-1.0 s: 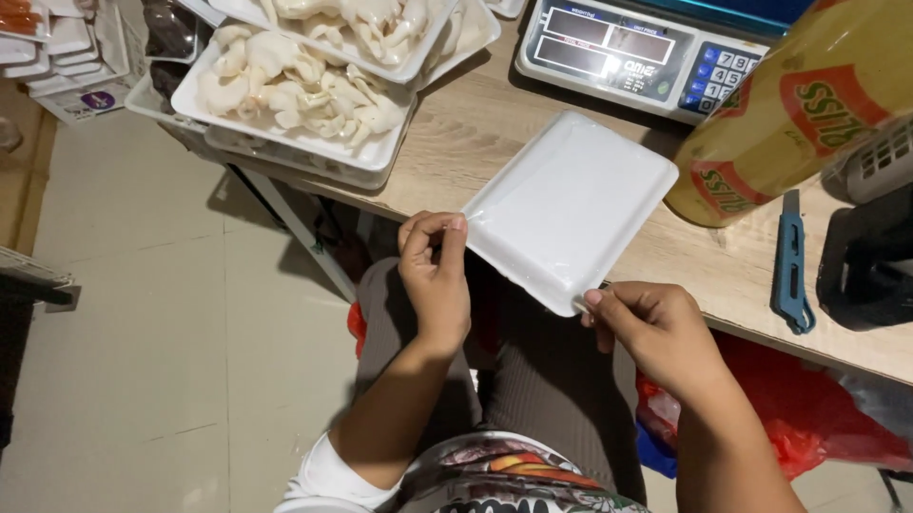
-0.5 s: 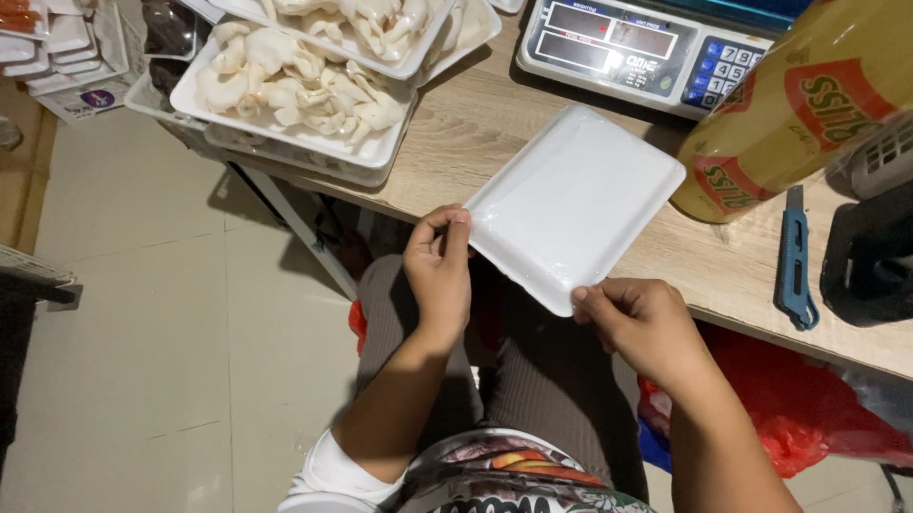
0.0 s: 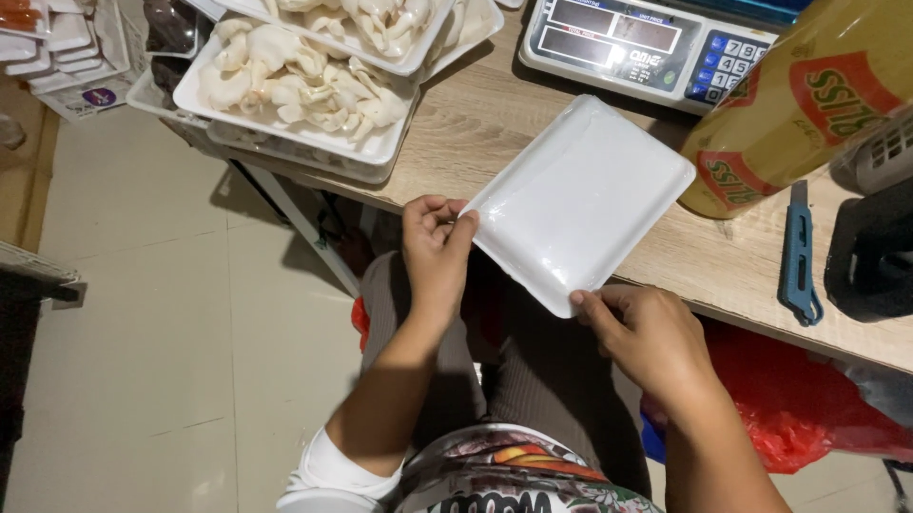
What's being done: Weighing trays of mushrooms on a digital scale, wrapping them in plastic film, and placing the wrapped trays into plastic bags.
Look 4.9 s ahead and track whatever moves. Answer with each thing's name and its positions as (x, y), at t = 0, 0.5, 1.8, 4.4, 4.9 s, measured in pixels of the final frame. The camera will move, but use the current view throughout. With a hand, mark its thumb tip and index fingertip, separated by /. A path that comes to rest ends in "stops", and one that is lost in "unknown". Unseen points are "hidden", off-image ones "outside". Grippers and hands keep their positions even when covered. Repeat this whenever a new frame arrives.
white film-wrapped tray of mushrooms: (578, 204) (580, 203) (612, 249) outside outside
left hand: (471, 215)/(439, 202) (474, 206)/(482, 205) (561, 361)/(572, 298) unknown
right hand: (582, 296)/(585, 321) (583, 301)/(582, 329) (681, 316)/(703, 229) outside outside

